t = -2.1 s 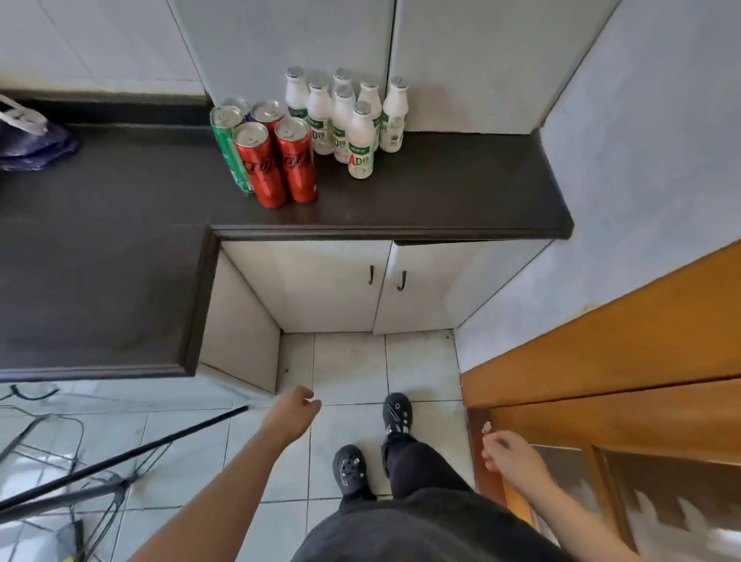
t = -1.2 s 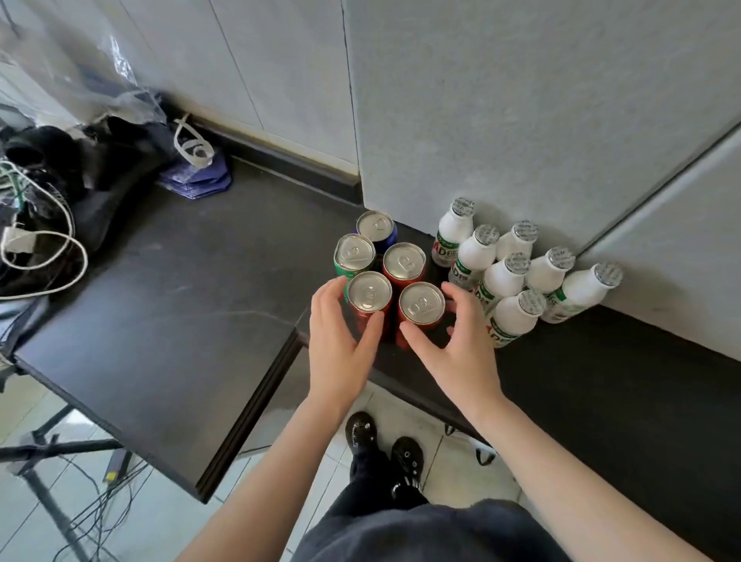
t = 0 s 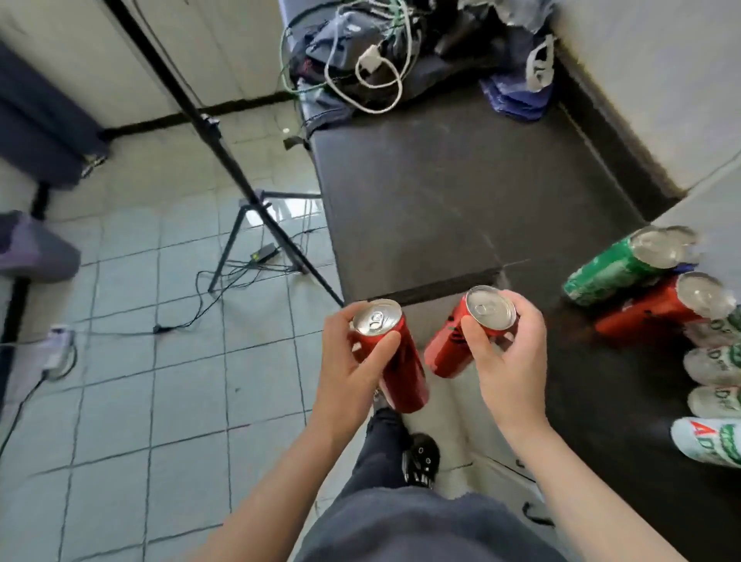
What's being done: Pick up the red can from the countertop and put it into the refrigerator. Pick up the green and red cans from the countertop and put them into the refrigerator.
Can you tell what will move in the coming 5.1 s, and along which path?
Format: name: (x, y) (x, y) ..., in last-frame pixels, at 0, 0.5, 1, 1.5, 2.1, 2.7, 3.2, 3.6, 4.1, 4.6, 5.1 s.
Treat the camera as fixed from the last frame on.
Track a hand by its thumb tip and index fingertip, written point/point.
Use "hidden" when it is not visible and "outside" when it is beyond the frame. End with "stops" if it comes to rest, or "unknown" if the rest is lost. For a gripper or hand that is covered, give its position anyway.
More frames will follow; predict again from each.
red cola can: (391, 357) (110, 491) outside outside outside hidden hidden hidden hidden hidden hidden
left hand: (397, 339)/(377, 310) (48, 486)/(21, 482) outside outside outside unknown
right hand: (466, 321)/(492, 294) (99, 432)/(122, 378) outside outside outside unknown

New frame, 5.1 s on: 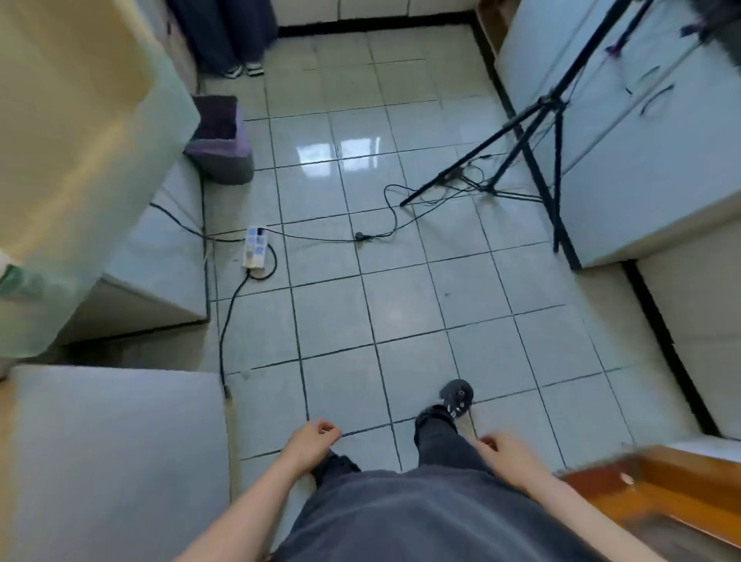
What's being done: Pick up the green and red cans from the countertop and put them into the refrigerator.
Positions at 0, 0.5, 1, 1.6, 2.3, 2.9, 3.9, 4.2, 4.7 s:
left hand: (339, 432)/(338, 436) (519, 330)/(509, 333) (633, 252)/(628, 250) outside outside outside outside outside (721, 422)/(713, 434)
right hand: (474, 442)/(477, 457) (666, 414)/(654, 420) outside/(735, 392) outside outside outside outside outside (720, 312)/(723, 287)

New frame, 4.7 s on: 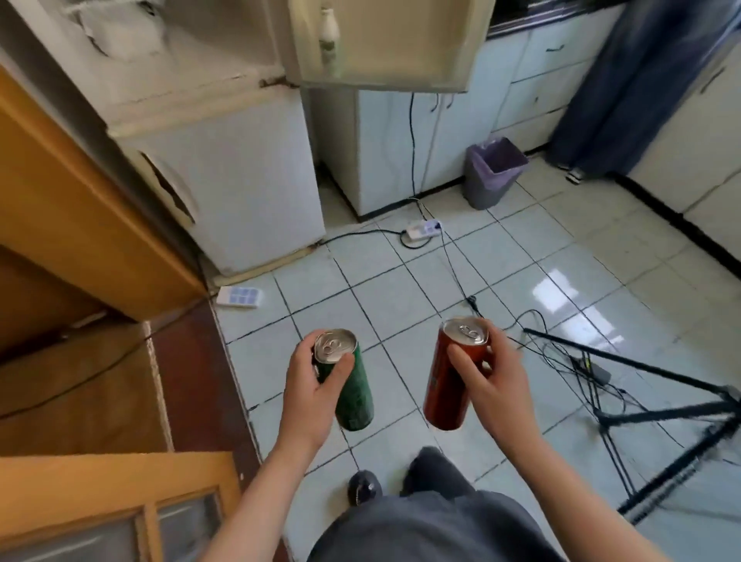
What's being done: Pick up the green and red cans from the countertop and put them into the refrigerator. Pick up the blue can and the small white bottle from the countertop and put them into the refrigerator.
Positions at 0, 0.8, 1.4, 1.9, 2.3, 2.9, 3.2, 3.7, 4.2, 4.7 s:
left hand: (349, 353)/(337, 333) (200, 117)/(185, 105) outside outside outside outside outside (254, 82)/(253, 77) (276, 186)/(269, 187) (315, 317)/(312, 319)
right hand: (447, 350)/(462, 321) (259, 86)/(258, 65) outside outside outside outside outside (299, 138)/(303, 140) (308, 265)/(308, 271) (309, 457)/(304, 453)

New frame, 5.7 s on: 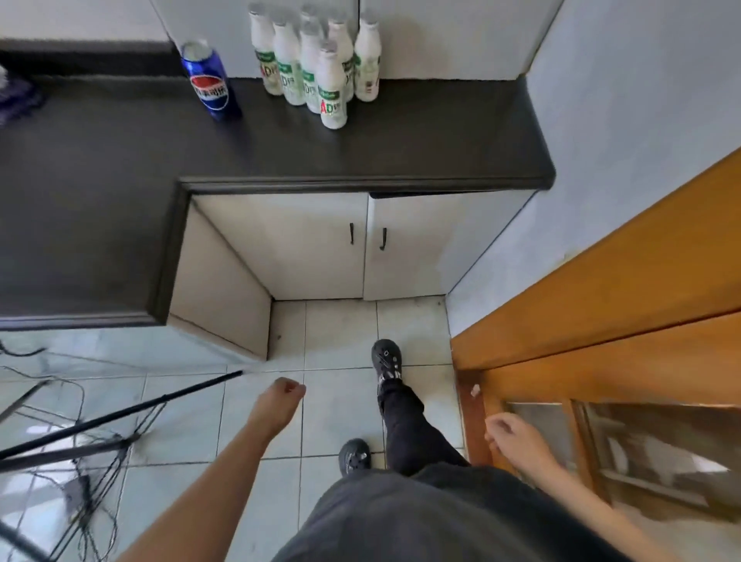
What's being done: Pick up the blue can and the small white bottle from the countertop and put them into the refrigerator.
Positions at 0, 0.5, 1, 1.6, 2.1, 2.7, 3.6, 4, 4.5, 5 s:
left hand: (299, 389)/(289, 405) (295, 264)/(295, 278) (216, 99)/(214, 93) (224, 66)/(185, 44) (184, 67)/(145, 62) (206, 295)/(157, 309) outside unknown
right hand: (487, 423)/(481, 426) (392, 187)/(386, 185) (326, 72)/(338, 52) (322, 69)/(332, 65) (269, 29)/(274, 40) (189, 191)/(201, 197) outside unknown

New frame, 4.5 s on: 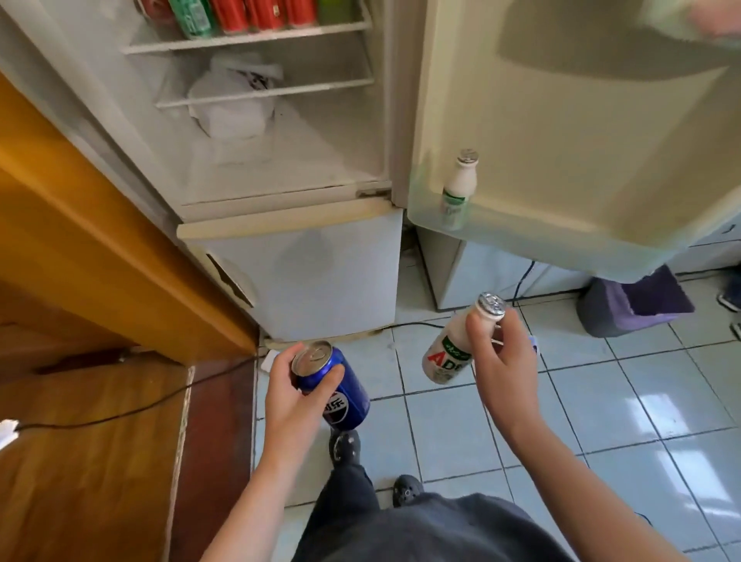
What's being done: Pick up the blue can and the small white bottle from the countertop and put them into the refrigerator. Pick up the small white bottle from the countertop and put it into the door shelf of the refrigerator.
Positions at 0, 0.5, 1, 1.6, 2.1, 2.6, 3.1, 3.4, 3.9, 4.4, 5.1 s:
left hand: (339, 371)/(313, 341) (362, 217)/(347, 191) (372, 193)/(361, 161) (368, 189)/(353, 162) (350, 158)/(330, 127) outside outside outside (366, 17)/outside (396, 203)/(405, 194) (425, 502)/(418, 501)
right hand: (474, 315)/(470, 318) (496, 188)/(495, 189) (521, 139)/(522, 144) (492, 185)/(499, 186) (461, 120)/(484, 99) (426, 17)/(447, 8) (429, 21)/(450, 19) (431, 14)/(449, 19) (430, 20)/(448, 16) (480, 222)/(480, 214) outside

